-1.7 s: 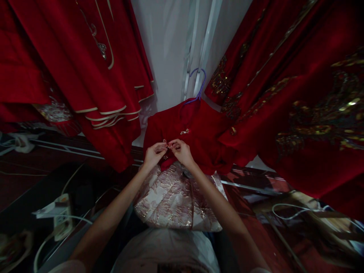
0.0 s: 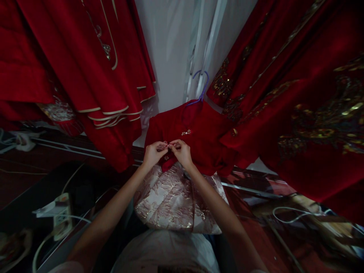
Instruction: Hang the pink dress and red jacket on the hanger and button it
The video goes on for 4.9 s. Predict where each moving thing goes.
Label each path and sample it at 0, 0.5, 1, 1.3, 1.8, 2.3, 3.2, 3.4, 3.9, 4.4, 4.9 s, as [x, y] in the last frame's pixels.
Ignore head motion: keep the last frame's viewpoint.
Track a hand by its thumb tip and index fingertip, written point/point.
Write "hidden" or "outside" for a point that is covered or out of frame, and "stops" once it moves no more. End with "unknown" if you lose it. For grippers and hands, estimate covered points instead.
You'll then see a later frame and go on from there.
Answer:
left hand: [168, 149]/[168, 146] [166, 158]/[164, 155] [170, 166]/[175, 160] [166, 163]/[171, 163] [170, 163]/[171, 161] [169, 163]/[171, 160] [169, 164]/[171, 162] [171, 164]/[171, 163] [169, 163]/[171, 160] [170, 166]/[171, 165] [170, 166]/[170, 166]
right hand: [171, 145]/[170, 144] [177, 153]/[175, 147] [186, 165]/[185, 160] [181, 167]/[184, 166] [174, 161]/[176, 160] [173, 160]/[173, 159] [174, 160]/[173, 160] [174, 160]/[172, 160] [178, 163]/[178, 158] [175, 167]/[174, 164] [176, 168]/[173, 164]

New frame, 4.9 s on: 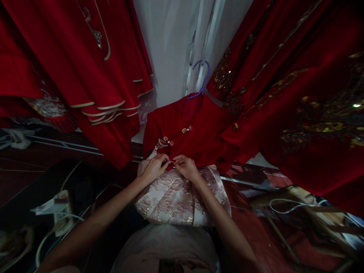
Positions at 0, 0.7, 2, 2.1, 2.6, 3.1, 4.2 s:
red jacket with flower clasps: [187, 130] [187, 131] [192, 132] [195, 133] [201, 136] [201, 142] [162, 147]
pink brocade dress: [180, 196] [180, 196] [180, 196] [180, 196] [180, 196] [180, 196] [185, 179]
left hand: [169, 162]/[170, 162] [174, 161]/[171, 160] [183, 139]/[182, 137] [186, 137]/[187, 131] [191, 134]/[192, 132] [193, 135]/[190, 133] [159, 118]/[158, 120]
right hand: [176, 164]/[173, 160] [175, 165]/[174, 162] [192, 181]/[188, 176] [196, 182]/[190, 177] [195, 179]/[191, 174] [194, 124]/[191, 117] [237, 124]/[240, 127]

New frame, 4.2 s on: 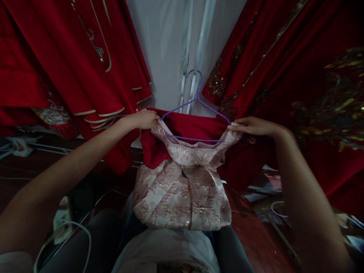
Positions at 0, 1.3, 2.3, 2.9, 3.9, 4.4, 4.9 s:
red jacket with flower clasps: [182, 129] [182, 129] [182, 129] [182, 129] [182, 129] [182, 129] [168, 134]
left hand: [156, 124]/[156, 125] [187, 139]/[186, 142] [191, 145]/[193, 147] [145, 127]/[146, 130] [145, 125]/[144, 132] [164, 113]/[164, 120] unknown
right hand: [228, 128]/[233, 130] [225, 147]/[220, 148] [228, 115]/[226, 115] [227, 116]/[226, 115] [226, 116]/[226, 116] [225, 116]/[226, 117] [223, 117]/[224, 119]

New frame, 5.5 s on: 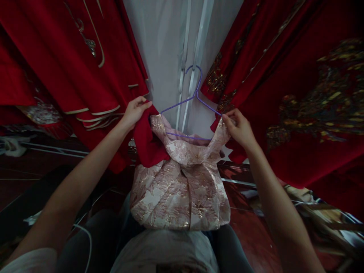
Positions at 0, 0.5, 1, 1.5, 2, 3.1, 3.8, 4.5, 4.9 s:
red jacket with flower clasps: [147, 141] [160, 140] [150, 139] [153, 138] [163, 125] [181, 128] [182, 132] [186, 130] [186, 132]
left hand: [152, 104]/[147, 106] [170, 109]/[169, 110] [164, 117]/[164, 117] [164, 116]/[165, 117] [167, 119]/[167, 119] [169, 126]/[169, 125] [169, 122]/[168, 123] [176, 138]/[175, 131] [179, 136]/[177, 132]
right hand: [223, 116]/[226, 118] [214, 117]/[218, 124] [179, 119]/[172, 117] [176, 124]/[173, 124] [184, 129]/[181, 127] [263, 125]/[255, 122] [215, 147]/[216, 148] [186, 141]/[189, 139] [189, 137]/[191, 136]

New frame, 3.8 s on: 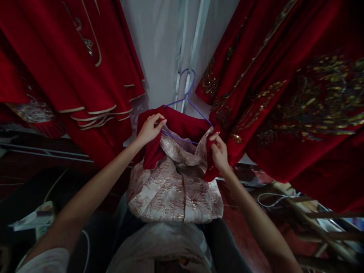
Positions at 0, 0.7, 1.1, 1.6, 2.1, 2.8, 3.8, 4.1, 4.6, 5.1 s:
left hand: [165, 121]/[164, 123] [172, 137]/[171, 131] [175, 135]/[173, 131] [174, 137]/[176, 134] [175, 135]/[173, 131] [179, 135]/[179, 134] [176, 141]/[179, 140] [176, 150]/[178, 150] [161, 146]/[159, 141] [163, 144]/[162, 141]
right hand: [209, 145]/[209, 145] [182, 139]/[184, 137] [184, 136]/[187, 135] [179, 134]/[182, 135] [182, 133]/[184, 130] [182, 133]/[182, 132] [185, 149]/[189, 138] [176, 149]/[180, 147] [167, 140]/[171, 141] [165, 141]/[166, 139]

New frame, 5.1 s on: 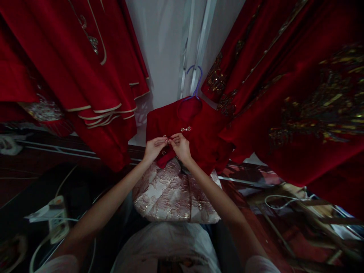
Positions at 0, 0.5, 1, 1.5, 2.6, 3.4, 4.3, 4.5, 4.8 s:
left hand: [168, 142]/[167, 139] [167, 142]/[166, 140] [163, 163]/[164, 157] [164, 158]/[168, 157] [166, 155]/[166, 153] [169, 158]/[168, 157] [170, 157]/[168, 156] [169, 146]/[168, 146] [169, 140]/[170, 141]
right hand: [170, 140]/[171, 138] [170, 140]/[170, 139] [184, 163]/[186, 158] [178, 161]/[182, 161] [169, 154]/[173, 154] [175, 159]/[175, 156] [173, 159]/[176, 159] [177, 162]/[181, 160] [181, 164]/[185, 161]

